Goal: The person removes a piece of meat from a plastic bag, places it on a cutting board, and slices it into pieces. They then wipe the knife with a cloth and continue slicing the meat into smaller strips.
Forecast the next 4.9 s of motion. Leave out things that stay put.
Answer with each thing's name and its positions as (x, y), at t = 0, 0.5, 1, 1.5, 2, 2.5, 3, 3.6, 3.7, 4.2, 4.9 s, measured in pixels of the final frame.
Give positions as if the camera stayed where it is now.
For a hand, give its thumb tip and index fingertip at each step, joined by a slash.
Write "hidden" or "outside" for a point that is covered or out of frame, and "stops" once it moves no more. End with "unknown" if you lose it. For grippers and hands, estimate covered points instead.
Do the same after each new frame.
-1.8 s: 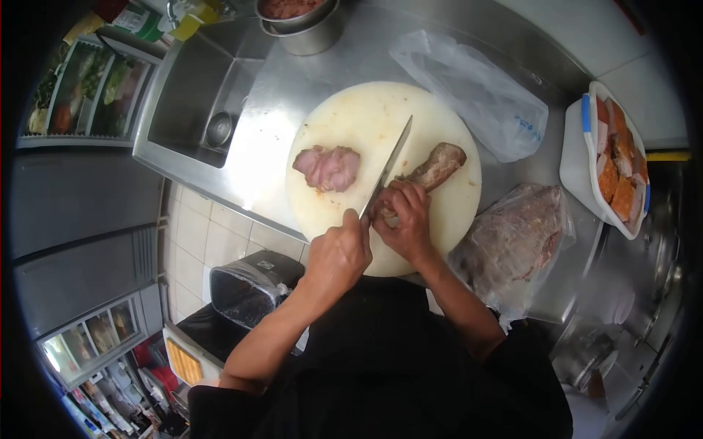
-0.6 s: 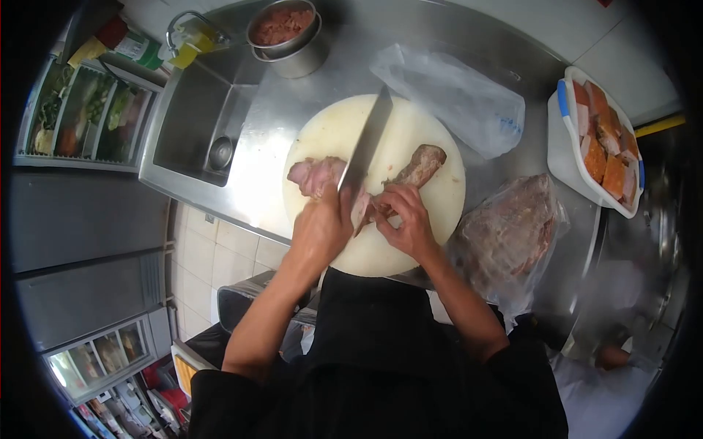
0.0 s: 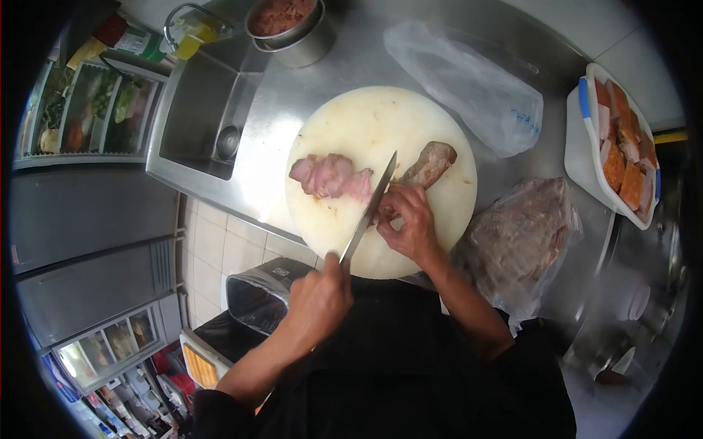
steel cleaver: (370, 209) (388, 165) (403, 117) (284, 168) (271, 220) (373, 209) (387, 187) (369, 117) (335, 118) (293, 213) (377, 208)
long piece of cooked meat: (423, 173) (422, 172) (421, 174) (426, 169) (404, 189) (419, 174) (420, 172) (421, 170) (426, 165) (427, 167) (422, 171)
pile of pink meat slices: (327, 177) (327, 177) (327, 177) (341, 183) (320, 180) (320, 180) (320, 180) (320, 180) (320, 180) (337, 186) (331, 182)
left hand: (348, 262)/(333, 265) (367, 221)/(354, 221) (382, 161)/(372, 164) (273, 215)/(279, 227) (268, 268)/(271, 279) (350, 266)/(337, 273) (365, 242)/(352, 245) (350, 159)/(337, 168) (317, 167)/(314, 180) (286, 258)/(286, 272) (359, 268)/(345, 274)
right hand: (384, 218)/(385, 201) (381, 212)/(385, 198) (383, 216)/(387, 205) (367, 191)/(358, 168) (386, 183)/(380, 172) (391, 214)/(389, 200) (390, 212)/(392, 198) (386, 204)/(393, 201) (382, 193)/(389, 184) (370, 190)/(371, 180) (400, 209)/(396, 197)

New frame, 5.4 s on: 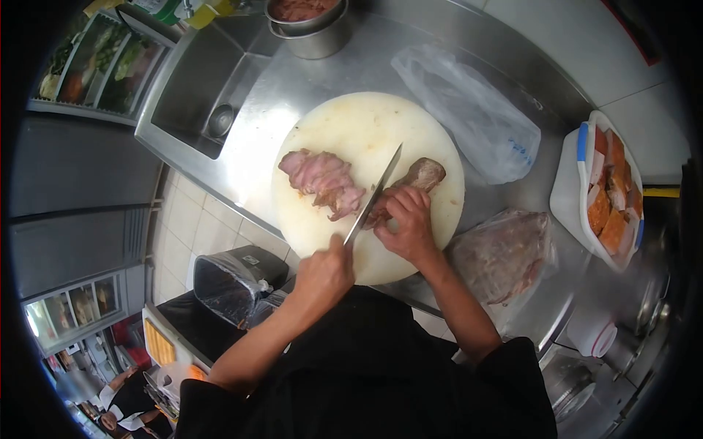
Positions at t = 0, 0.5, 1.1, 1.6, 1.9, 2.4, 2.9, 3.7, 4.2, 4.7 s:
steel cleaver: (375, 193) (391, 127) (374, 204) (376, 198) (414, 115) (384, 188) (382, 195) (270, 154) (246, 226) (274, 234)
long piece of cooked meat: (411, 183) (413, 181) (414, 179) (416, 179) (417, 179) (416, 179) (416, 180) (420, 194) (420, 194) (396, 225)
pile of pink meat slices: (322, 180) (322, 180) (322, 180) (322, 180) (322, 180) (322, 180) (322, 180) (335, 186) (323, 183) (330, 184)
left hand: (353, 241)/(340, 243) (372, 169)/(359, 178) (348, 256)/(333, 263) (354, 248)/(339, 251) (393, 158)/(378, 163) (362, 239)/(346, 247) (361, 245)/(347, 246) (254, 199)/(260, 216) (241, 265)/(245, 278) (256, 275)/(254, 280)
right hand: (383, 217)/(382, 207) (383, 221)/(383, 207) (384, 217)/(387, 196) (383, 217)/(391, 196) (385, 215)/(392, 195) (386, 214)/(391, 198) (385, 214)/(391, 199) (380, 209)/(356, 179) (361, 209)/(348, 182) (402, 217)/(411, 190)

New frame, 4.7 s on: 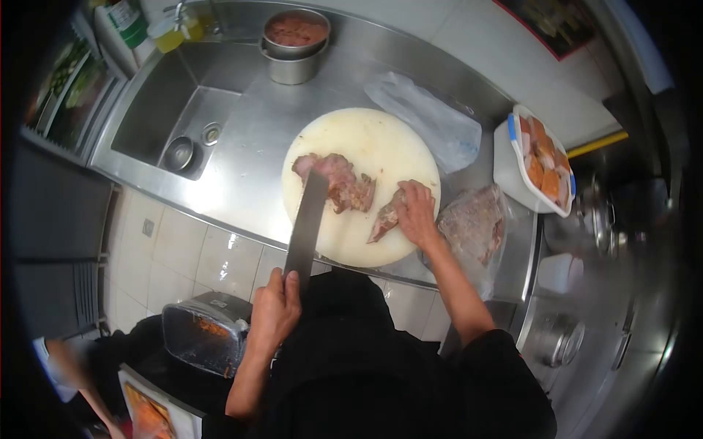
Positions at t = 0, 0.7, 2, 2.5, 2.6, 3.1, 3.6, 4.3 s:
steel cleaver: (306, 225) (383, 220) (389, 207) (378, 214) (386, 196) (397, 187) stops
left hand: (293, 271)/(286, 281) (368, 269)/(356, 276) (377, 251)/(366, 258) (367, 257)/(355, 260) (376, 235)/(364, 236) (384, 225)/(371, 230) stops

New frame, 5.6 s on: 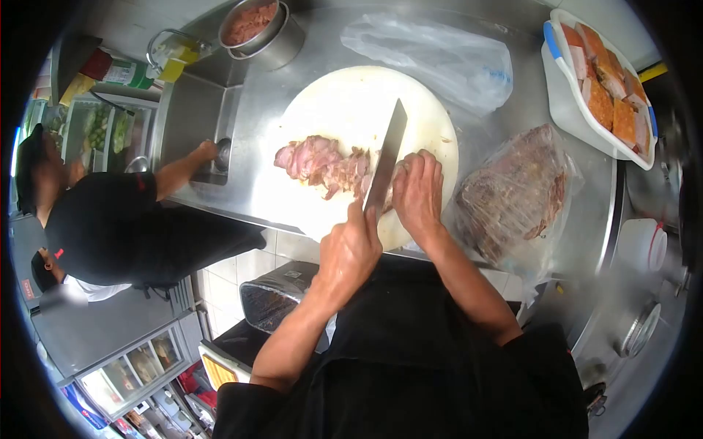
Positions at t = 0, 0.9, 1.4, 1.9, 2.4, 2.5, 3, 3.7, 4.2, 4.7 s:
steel cleaver: (386, 157) (398, 123) (389, 149) (399, 142) (395, 105) (390, 99) (388, 179) (404, 115) (396, 153) (405, 145)
left hand: (373, 209)/(360, 219) (391, 169)/(379, 177) (376, 202)/(365, 211) (390, 192)/(379, 198) (380, 142)/(370, 153) (379, 139)/(369, 151) (375, 233)/(361, 233) (396, 158)/(384, 160) (384, 204)/(371, 209) (394, 196)/(381, 203)

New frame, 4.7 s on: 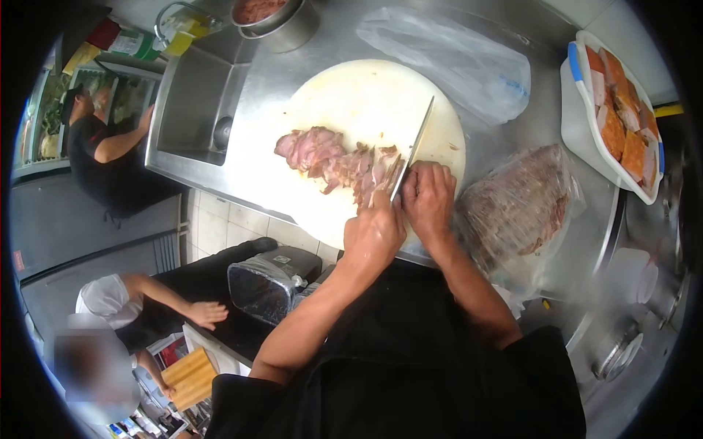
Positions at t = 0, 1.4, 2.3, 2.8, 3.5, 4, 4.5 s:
steel cleaver: (413, 148) (401, 170) (413, 169) (405, 183) (435, 142) (424, 158) (409, 126)
left hand: (395, 199)/(381, 204) (388, 216)/(374, 224) (389, 224)/(374, 232) (386, 233)/(371, 234) (403, 195)/(386, 204) (396, 219)/(380, 225) (400, 163)/(387, 154)
right hand: (413, 172)/(414, 169) (414, 170)/(416, 167) (419, 188)/(419, 177) (419, 183)/(420, 175) (423, 184)/(423, 177) stops

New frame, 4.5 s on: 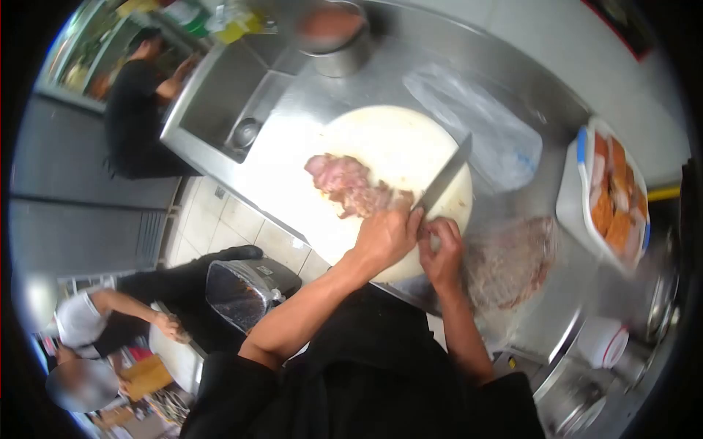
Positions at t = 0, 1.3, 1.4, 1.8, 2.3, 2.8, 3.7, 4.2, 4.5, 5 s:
steel cleaver: (443, 178) (269, 287) hidden hidden hidden hidden hidden hidden hidden hidden
tan cloth: (192, 381) (192, 381) (192, 381) (193, 383) (196, 403) (190, 407) (210, 382) stops
left hand: (419, 206)/(409, 196) (221, 338)/(224, 341) (217, 345)/(223, 346) (198, 371)/(192, 377) (176, 417)/(177, 414) (161, 418)/(163, 417) (202, 362)/(210, 347) (197, 364)/(216, 360) (191, 359)/(203, 356) (193, 359)/(205, 358)
right hand: (427, 227)/(429, 226) (221, 290)/(218, 282) (215, 308)/(212, 302) (213, 338)/(213, 333) (184, 326)/(189, 325) (189, 332)/(192, 330) (178, 316)/(181, 315) (157, 311)/(157, 302) stops

